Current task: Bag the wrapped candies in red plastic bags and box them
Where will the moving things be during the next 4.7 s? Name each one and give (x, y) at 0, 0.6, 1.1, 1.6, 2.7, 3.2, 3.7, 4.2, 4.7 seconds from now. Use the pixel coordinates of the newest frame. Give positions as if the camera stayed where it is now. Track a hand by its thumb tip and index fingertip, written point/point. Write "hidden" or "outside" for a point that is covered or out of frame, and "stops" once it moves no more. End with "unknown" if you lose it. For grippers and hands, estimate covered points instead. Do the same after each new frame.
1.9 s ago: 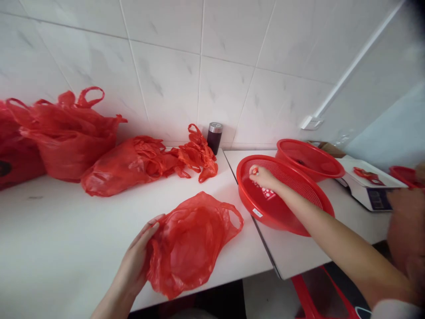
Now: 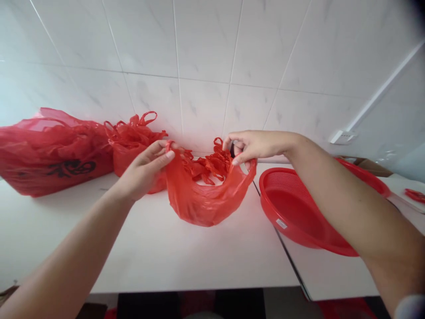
red plastic bag: (206, 197) (202, 211) (221, 203) (206, 195) (194, 216) (190, 205) (184, 203) (197, 206) (197, 208)
left hand: (174, 151)/(178, 147) (175, 187)/(180, 178) (205, 214)/(200, 210) (177, 197)/(174, 186) (148, 184)/(151, 193) (209, 171)/(196, 174) (198, 175)/(195, 181) (185, 183)/(197, 177) (190, 182)/(195, 178)
right hand: (234, 166)/(227, 153) (228, 154)/(232, 149) (251, 168)/(255, 165) (247, 161)/(250, 156) (228, 146)/(233, 138) (187, 154)/(174, 146) (192, 192)/(185, 192) (197, 183)/(191, 179) (209, 173)/(212, 176)

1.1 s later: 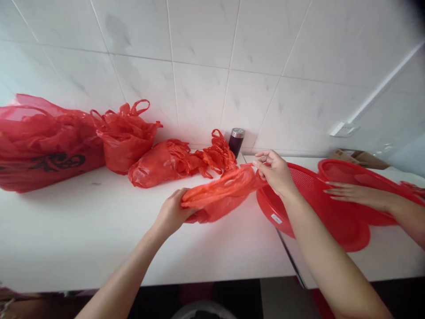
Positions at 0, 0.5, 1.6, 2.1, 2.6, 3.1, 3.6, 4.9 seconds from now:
red plastic bag: (219, 197) (204, 189) (191, 214) (186, 202) (180, 200) (194, 201) (194, 203) (188, 199)
left hand: (203, 209)/(198, 204) (174, 191)/(170, 180) (137, 180)/(142, 189) (207, 165)/(192, 167) (194, 168)/(191, 175) (182, 177)/(194, 170) (187, 176)/(192, 171) (169, 184)/(173, 189)
right hand: (252, 161)/(255, 158) (247, 153)/(251, 148) (228, 136)/(233, 128) (181, 145)/(166, 135) (188, 188)/(180, 188) (194, 177)/(188, 172) (207, 166)/(210, 170) (201, 186)/(204, 185)

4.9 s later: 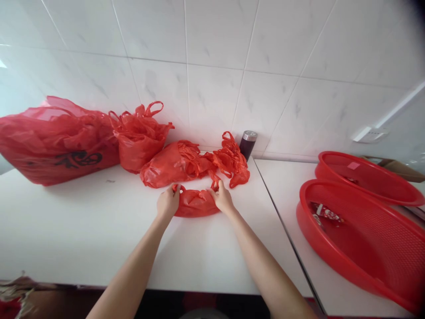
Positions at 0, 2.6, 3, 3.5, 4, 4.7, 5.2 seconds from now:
red plastic bag: (239, 175) (239, 175) (237, 183) (248, 208) (220, 211) (219, 197) (226, 221)
handful of wrapped candies: (325, 214) (325, 214) (325, 214) (325, 214) (325, 214) (325, 214) (300, 202)
right hand: (210, 189)/(214, 188) (255, 177)/(253, 173) (242, 174)/(238, 171) (255, 186)/(254, 187) (252, 197)/(253, 196) (231, 207)/(219, 202) (272, 197)/(261, 184)

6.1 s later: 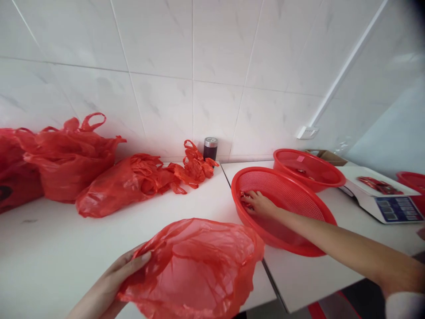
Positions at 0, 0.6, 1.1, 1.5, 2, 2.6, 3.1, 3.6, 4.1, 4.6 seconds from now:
red plastic bag: (196, 269) (201, 247) (185, 244) (182, 252) (184, 253) (184, 246) (176, 248) (91, 279) (106, 275) (115, 253)
handful of wrapped candies: (247, 200) (248, 171) (191, 245) (191, 245) (191, 245) (191, 245) (191, 245) hidden hidden hidden
small red wrapped candy: hidden (254, 191) (254, 191) (254, 191) (258, 199) (264, 209) hidden hidden hidden hidden
red plastic colander: (284, 210) (284, 210) (284, 210) (294, 218) (295, 225) stops
left hand: (156, 255)/(164, 245) (164, 242)/(168, 238) (149, 244)/(151, 252) (142, 250)/(150, 248) (145, 253)/(153, 244) (149, 243)/(157, 231) (107, 245)/(104, 252) outside/(30, 183) (135, 200)/(125, 223) (129, 223)/(132, 226)
right hand: (247, 208)/(241, 199) (243, 182)/(241, 172) (240, 219)/(239, 202) (259, 257)/(239, 239) unknown

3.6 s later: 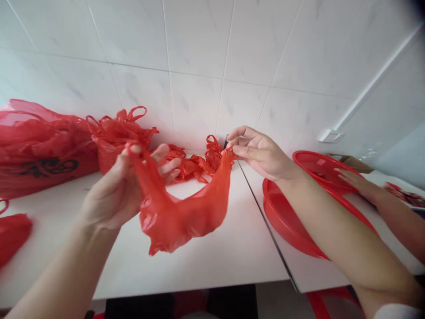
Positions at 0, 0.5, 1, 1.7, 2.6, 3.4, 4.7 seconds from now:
red plastic bag: (183, 213) (175, 220) (173, 210) (180, 218) (190, 212) (191, 206) hidden
left hand: (129, 153)/(147, 149) (190, 173)/(182, 190) (183, 191)/(184, 194) (155, 198)/(158, 211) (177, 187)/(176, 195) (168, 190)/(166, 194) (123, 193)/(118, 189)
right hand: (234, 148)/(231, 141) (174, 171)/(172, 162) (187, 189)/(182, 184) (205, 193)/(207, 202) (206, 191)/(210, 192) (213, 192)/(211, 192) (230, 168)/(229, 165)

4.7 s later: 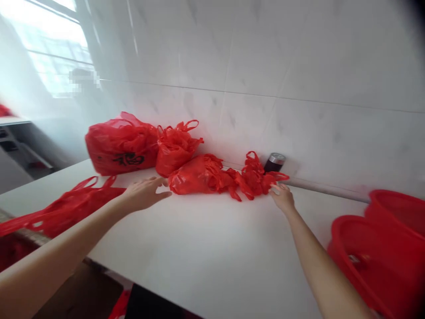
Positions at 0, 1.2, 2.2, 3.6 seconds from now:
red plastic bag: (267, 182) (235, 223) (227, 259) (237, 234)
left hand: (171, 192)/(167, 187) (208, 211)/(206, 204) (200, 224)/(204, 219) (209, 216)/(213, 209)
right hand: (271, 190)/(269, 186) (281, 232)/(284, 244) (275, 264)/(259, 259) (373, 277)/(366, 259)

